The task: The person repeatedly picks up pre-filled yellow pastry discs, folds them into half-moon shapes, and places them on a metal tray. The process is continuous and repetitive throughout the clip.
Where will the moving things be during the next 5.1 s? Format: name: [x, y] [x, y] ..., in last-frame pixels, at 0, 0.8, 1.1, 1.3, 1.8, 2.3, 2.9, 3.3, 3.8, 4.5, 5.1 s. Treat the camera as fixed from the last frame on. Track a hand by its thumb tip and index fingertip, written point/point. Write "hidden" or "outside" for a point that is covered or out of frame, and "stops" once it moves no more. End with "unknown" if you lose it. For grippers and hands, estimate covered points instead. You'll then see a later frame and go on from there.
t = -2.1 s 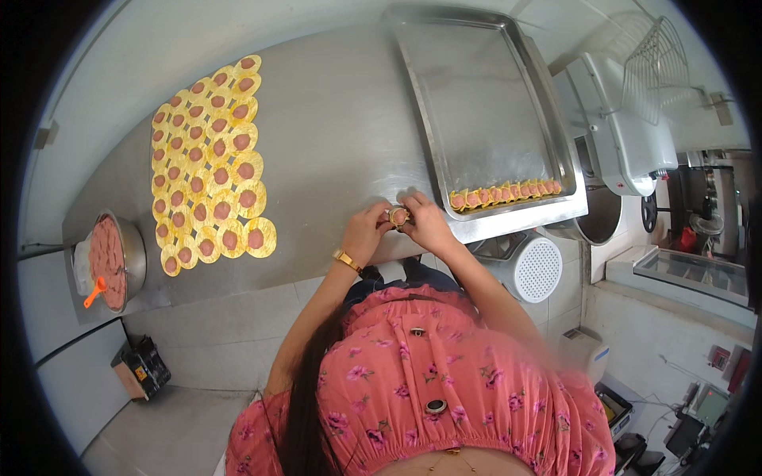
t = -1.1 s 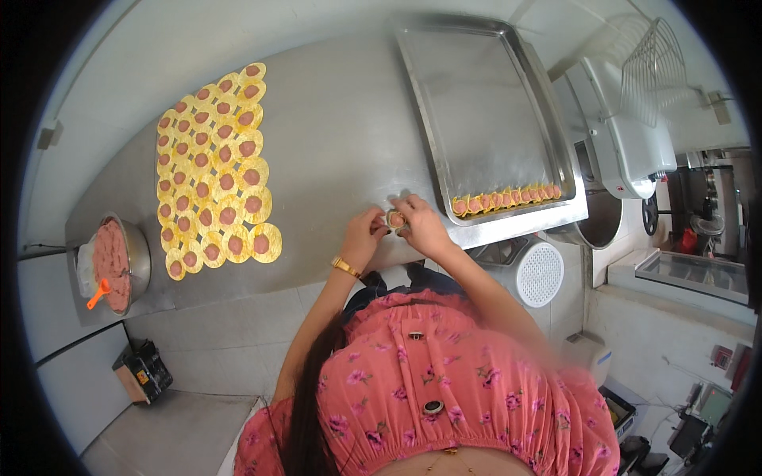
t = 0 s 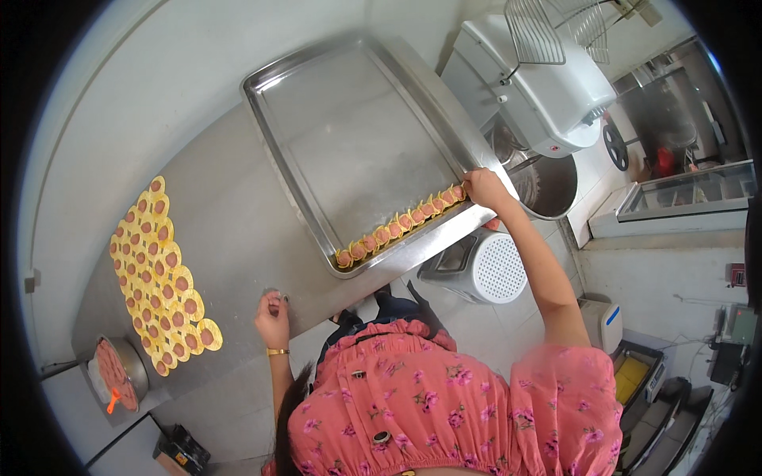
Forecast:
left hand: [282, 300]/[277, 295] [288, 301]/[287, 291] [295, 297]/[295, 287] [294, 299]/[294, 289] [293, 300]/[293, 291] [294, 299]/[294, 291] stops
right hand: [467, 185]/[469, 185] [458, 192]/[445, 183] [462, 190]/[450, 187] [461, 189]/[448, 187] [455, 192]/[441, 193] [444, 198]/[429, 201] [437, 206]/[419, 204] [428, 214]/[412, 212] [420, 217]/[399, 215] [399, 223]/[381, 222] [389, 232]/[368, 236]

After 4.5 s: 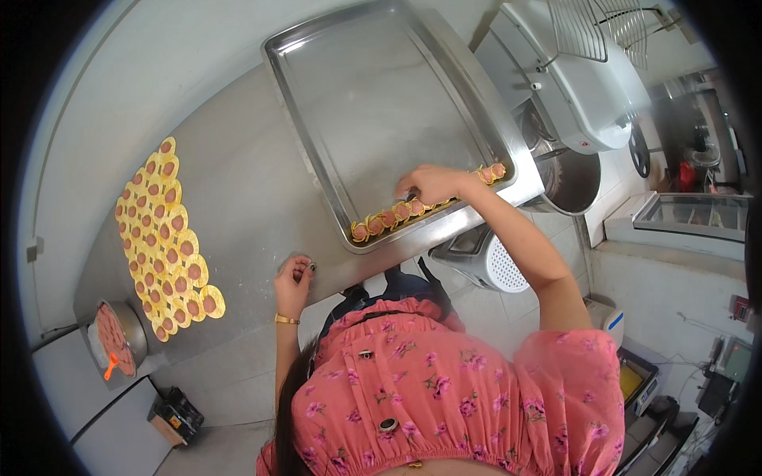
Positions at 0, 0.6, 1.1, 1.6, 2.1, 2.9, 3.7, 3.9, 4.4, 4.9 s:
yellow wrapper dumpling with pink filling: [211, 303] [211, 303] [211, 303] [211, 303] [211, 303] [211, 303] [214, 300] [214, 305] [248, 282] [248, 281]
left hand: [308, 269]/[307, 262] [308, 270]/[306, 263] [307, 271]/[307, 263] [354, 238]/[349, 195] [371, 251]/[365, 197] [383, 245]/[376, 203] [229, 308]/[227, 308] [229, 312]/[226, 313] [256, 287]/[245, 274] [260, 281]/[255, 271]
right hand: [420, 200]/[402, 197] [408, 208]/[386, 210] [393, 216]/[370, 213] [507, 158]/[490, 137] [498, 199]/[474, 170] [425, 231]/[391, 190] [234, 280]/[228, 273] [231, 285]/[229, 280] [281, 269]/[273, 258] [271, 269]/[264, 263]

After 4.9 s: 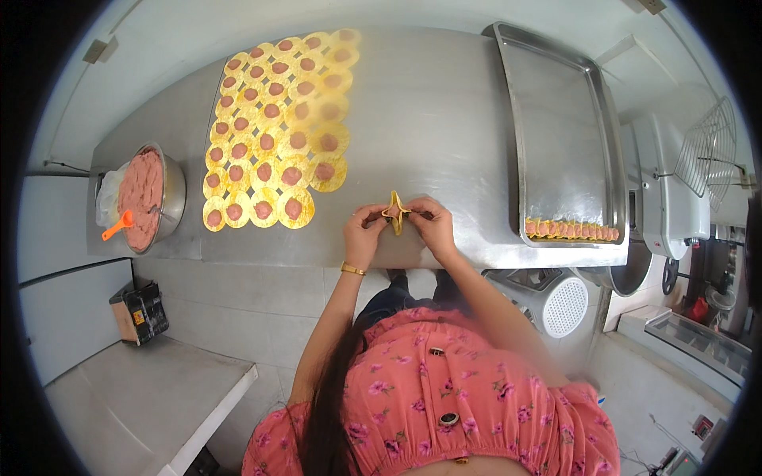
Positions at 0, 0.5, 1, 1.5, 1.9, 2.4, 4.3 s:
yellow wrapper dumpling with pink filling: [395, 213] [414, 203] [424, 223] [431, 229] [431, 232] [438, 230] [450, 234]
left hand: [385, 220]/[386, 208] [398, 215]/[393, 207] [407, 229]/[406, 226] [424, 238]/[421, 219] [425, 238]/[424, 224] [430, 236]/[424, 225] [440, 239]/[437, 227]
right hand: [407, 215]/[404, 205] [424, 217]/[422, 204] [433, 234]/[430, 212] [439, 234]/[435, 219] [440, 238]/[433, 219] [445, 234]/[439, 219] [450, 239]/[448, 222]

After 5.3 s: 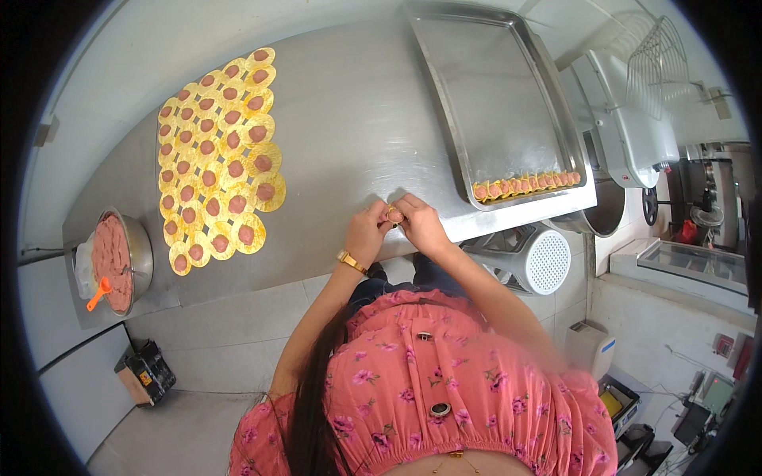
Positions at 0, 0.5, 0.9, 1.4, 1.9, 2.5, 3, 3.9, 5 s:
yellow wrapper dumpling with pink filling: [394, 215] [394, 214] [403, 209] [479, 170] [478, 178] hidden hidden [477, 178] [477, 178]
yellow wrapper dumpling with pink filling: [262, 56] [262, 56] [262, 56] [262, 56] [262, 56] [262, 56] [267, 59] [334, 125] [374, 192]
left hand: [392, 222]/[385, 212] [389, 223]/[386, 210] [371, 228]/[367, 209] [437, 222]/[432, 200] [457, 216]/[448, 193] [312, 222]/[309, 209] [239, 274]/[235, 264] [327, 166]/[325, 157] [364, 204]/[362, 201]
right hand: [401, 218]/[396, 209] [398, 216]/[393, 207] [409, 212]/[398, 201] [475, 175]/[465, 171] [471, 182]/[459, 179] [385, 74]/[379, 70] [289, 57]/[291, 55] [368, 126]/[362, 124] [388, 190]/[382, 184]

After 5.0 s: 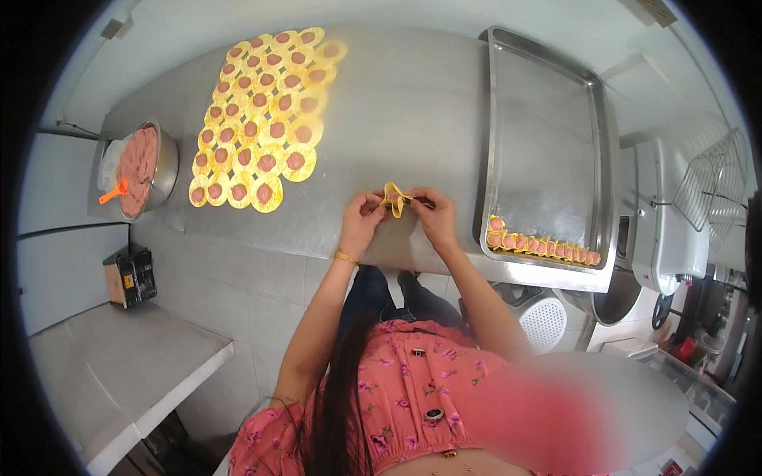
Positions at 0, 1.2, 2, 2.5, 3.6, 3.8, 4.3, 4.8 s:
yellow wrapper dumpling with pink filling: [394, 200] [397, 221] [402, 239] [405, 236] [411, 235] [410, 235] [413, 234] [415, 228]
left hand: [383, 207]/[382, 203] [389, 227]/[383, 223] [399, 243]/[398, 230] [400, 245]/[397, 232] [405, 240]/[400, 231] [409, 240]/[403, 231] [409, 239]/[410, 227] [410, 234]/[410, 220]
right hand: [410, 203]/[407, 195] [409, 233]/[406, 213] [411, 246]/[409, 229] [414, 243]/[410, 229] [413, 245]/[415, 226] [418, 246]/[418, 229] [416, 241]/[419, 223] [417, 236]/[419, 219]

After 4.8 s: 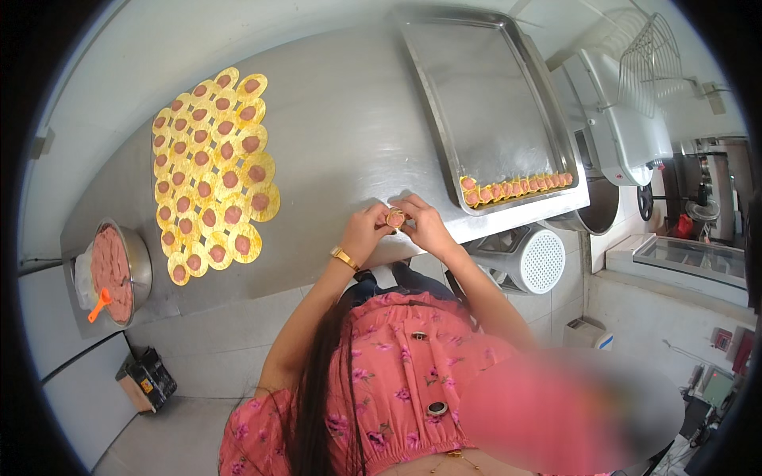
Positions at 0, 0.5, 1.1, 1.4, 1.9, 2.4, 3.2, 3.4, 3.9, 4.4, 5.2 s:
yellow wrapper dumpling with pink filling: [395, 218] [395, 214] [394, 210] [395, 210] [393, 210] [462, 173] [472, 181] [470, 183] [471, 184] hidden hidden
yellow wrapper dumpling with pink filling: [225, 80] [225, 80] [225, 80] [225, 80] [225, 80] [225, 80] [225, 80] [225, 80] [225, 80] [225, 80] [240, 70]
left hand: [392, 226]/[387, 212] [393, 221]/[386, 212] [389, 221]/[383, 207] [390, 219]/[385, 206] [377, 221]/[371, 205] [359, 231]/[353, 219] [387, 231]/[385, 218] [409, 230]/[406, 211] [411, 224]/[407, 203] [284, 255]/[278, 243] [224, 293]/[219, 284]
right hand: [399, 225]/[395, 209] [399, 222]/[394, 205] [400, 216]/[393, 202] [399, 213]/[395, 202] [405, 217]/[393, 191] [463, 180]/[459, 166] [482, 180]/[469, 177] [483, 180]/[467, 177] [482, 180]/[464, 174] [298, 68]/[296, 68] [260, 59]/[262, 58]

